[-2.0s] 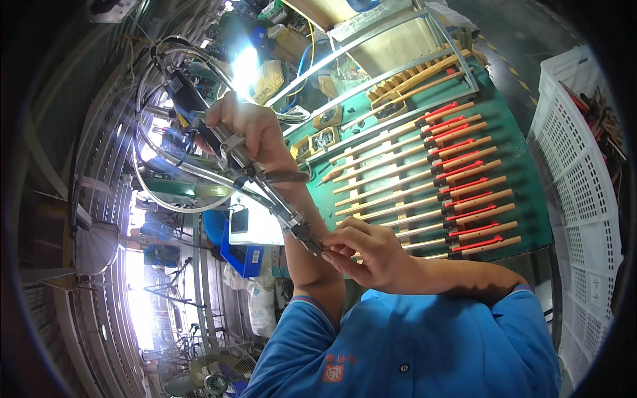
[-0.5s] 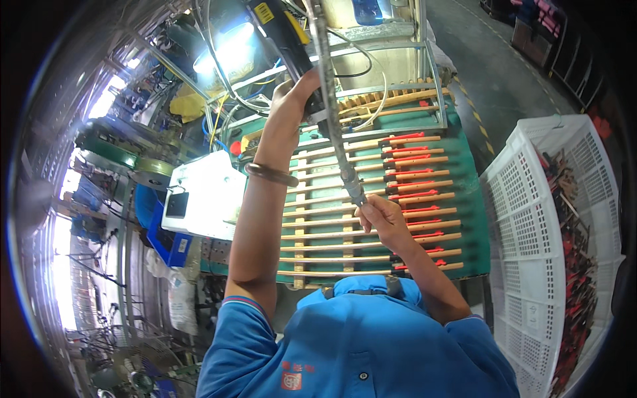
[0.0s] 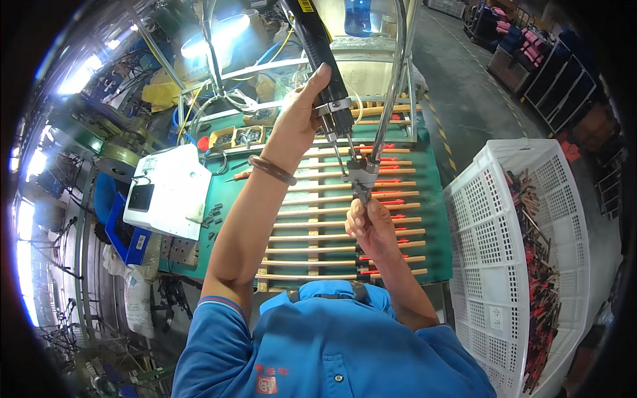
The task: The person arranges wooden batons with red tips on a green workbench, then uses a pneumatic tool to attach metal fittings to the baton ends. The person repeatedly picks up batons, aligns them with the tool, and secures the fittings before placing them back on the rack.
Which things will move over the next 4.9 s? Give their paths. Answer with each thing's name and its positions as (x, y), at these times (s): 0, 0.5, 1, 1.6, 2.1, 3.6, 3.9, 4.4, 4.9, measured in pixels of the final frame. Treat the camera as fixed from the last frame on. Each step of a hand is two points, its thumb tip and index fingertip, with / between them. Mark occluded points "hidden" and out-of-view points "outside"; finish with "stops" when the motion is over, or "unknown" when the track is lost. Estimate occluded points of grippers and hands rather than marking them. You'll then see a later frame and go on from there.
black pneumatic screwdriver with metal feed nose: (333, 99) (328, 99) (307, 86) (304, 90) (296, 92) (275, 97) (275, 98) (282, 93) (275, 90)
left hand: (327, 70)/(335, 82) (304, 65)/(324, 76) (280, 52)/(306, 76) (261, 69)/(292, 77) (259, 58)/(290, 82) (254, 70)/(277, 84) (266, 69)/(273, 83) (266, 68)/(277, 85) (233, 69)/(258, 86)
right hand: (375, 203)/(359, 213) (373, 207)/(362, 202) (358, 202)/(364, 202) (356, 205)/(356, 204) (366, 197)/(360, 203) (342, 212)/(336, 220) (340, 221)/(339, 221) (348, 216)/(345, 210) (336, 215)/(333, 204)

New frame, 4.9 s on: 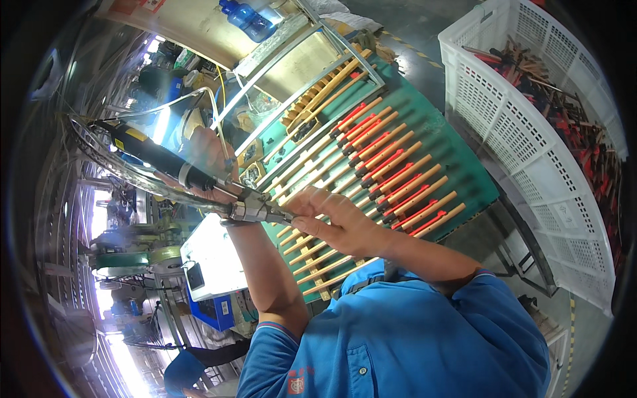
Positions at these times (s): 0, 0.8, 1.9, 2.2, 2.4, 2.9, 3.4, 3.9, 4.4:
black pneumatic screwdriver with metal feed nose: (186, 173) (199, 162) (190, 159) (195, 158) (197, 155) (198, 151) (186, 157) (203, 160) (232, 130)
left hand: (160, 177)/(185, 171) (189, 150)/(197, 155) (164, 143)/(198, 154) (169, 147)/(197, 143) (168, 151)/(189, 134) (172, 147)/(198, 133) (165, 145)/(199, 155) (172, 148)/(206, 142) (205, 119)/(219, 118)
right hand: (297, 227)/(293, 217) (307, 224)/(304, 218) (300, 220)/(303, 221) (311, 215)/(306, 220) (316, 206)/(301, 212) (309, 217)/(291, 212) (300, 231)/(292, 219) (318, 219)/(305, 208) (330, 191)/(329, 182)

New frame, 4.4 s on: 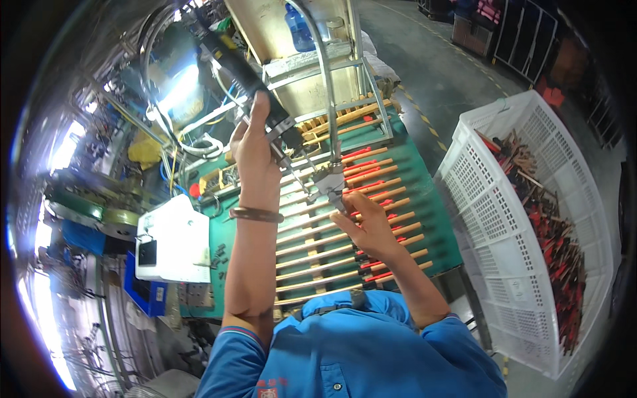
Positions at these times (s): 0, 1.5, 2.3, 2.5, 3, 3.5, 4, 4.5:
black pneumatic screwdriver with metal feed nose: (277, 121) (312, 105) (314, 108) (311, 110) (280, 147) (282, 157) (279, 163) (278, 155)
left hand: (260, 98)/(269, 104) (314, 86)/(316, 101) (304, 86)/(306, 97) (292, 84)/(299, 94) (274, 132)/(284, 130) (286, 154)/(292, 156) (280, 158)/(288, 156) (278, 147)/(286, 150)
right hand: (338, 215)/(338, 207) (377, 195)/(378, 191) (380, 193)/(387, 190) (379, 195)/(386, 193) (382, 183)/(381, 172) (272, 110)/(274, 92) (246, 123)/(254, 113) (247, 120)/(254, 111)

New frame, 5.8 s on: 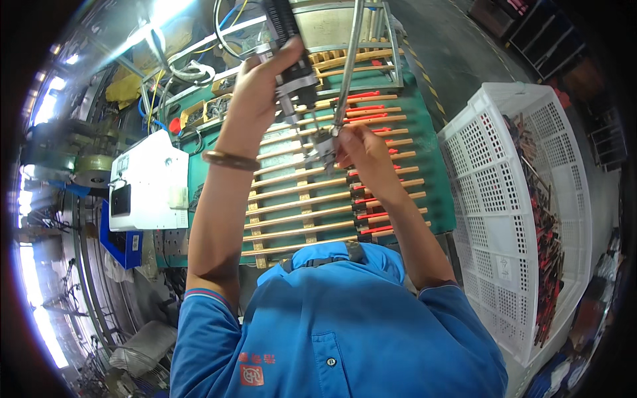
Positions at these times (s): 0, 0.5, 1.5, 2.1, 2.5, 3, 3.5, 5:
black pneumatic screwdriver with metal feed nose: (297, 75) (308, 46) (279, 93) (335, 102) (305, 78) (333, 76) (311, 74) (318, 64)
red-handled screwdriver: (216, 149) (216, 149) (213, 152) (159, 194) (347, 200) (389, 171) (381, 176) (376, 188)
left hand: (290, 44)/(301, 47) (311, 17)/(306, 33) (281, 113)/(275, 108) (320, 141)/(314, 128) (319, 106)/(313, 103) (337, 97)/(337, 92) (331, 129)/(335, 114) (350, 95)/(345, 99)
right hand: (344, 134)/(339, 140) (346, 97)/(331, 113) (217, 154)/(220, 151) (170, 186)/(165, 182) (338, 211)/(343, 205) (369, 176)/(373, 167) (362, 185)/(361, 175) (372, 197)/(378, 186)

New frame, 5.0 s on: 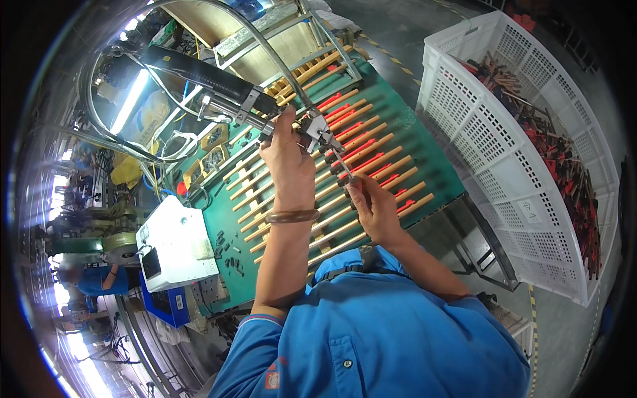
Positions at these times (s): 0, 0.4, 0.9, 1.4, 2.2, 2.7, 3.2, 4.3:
black pneumatic screwdriver with metal feed nose: (249, 99) (249, 97) (247, 99) (247, 99) (248, 98) (250, 98) (258, 99) (246, 65)
red-handled screwdriver: (354, 181) (351, 185) (358, 184) (361, 187) (358, 180) (355, 179) (355, 175) (365, 132)
left hand: (286, 112)/(284, 116) (285, 110)/(282, 114) (283, 112)/(280, 115) (283, 113)/(280, 115) (286, 112)/(280, 113) (289, 114)/(283, 115) (295, 112)/(292, 115) (288, 71)/(294, 83)
right hand: (351, 190)/(354, 178) (349, 192)/(354, 174) (355, 189)/(358, 171) (359, 191)/(362, 175) (356, 185)/(350, 167) (351, 182)/(354, 173) (346, 171)/(350, 160) (350, 135)/(358, 111)

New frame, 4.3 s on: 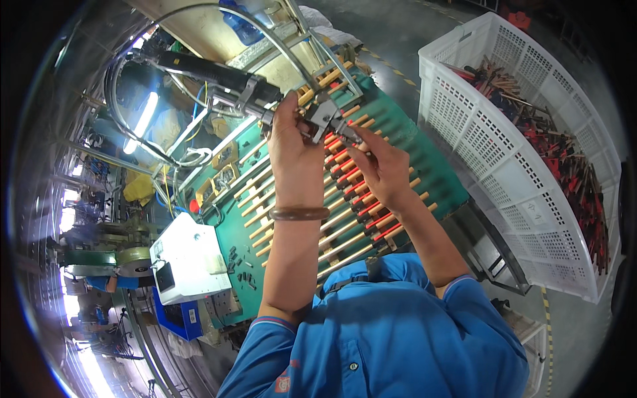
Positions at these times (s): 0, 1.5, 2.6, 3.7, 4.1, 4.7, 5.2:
black pneumatic screwdriver with metal feed nose: (249, 92) (186, 124) (219, 99) (248, 122) (236, 105) (234, 115) (227, 116)
red-handled screwdriver: (362, 148) (293, 199) (329, 165) (323, 260) (309, 283) (309, 215) (314, 211)
left hand: (288, 96)/(294, 106) (194, 147)/(212, 133) (253, 118)/(259, 120) (272, 178)/(307, 180) (263, 154)/(284, 157) (258, 165)/(278, 164) (255, 164)/(281, 168)
right hand: (349, 152)/(355, 130) (300, 207)/(293, 194) (319, 169)/(316, 174) (318, 205)/(298, 210) (304, 242)/(292, 247) (308, 222)/(308, 207) (308, 209)/(311, 206)

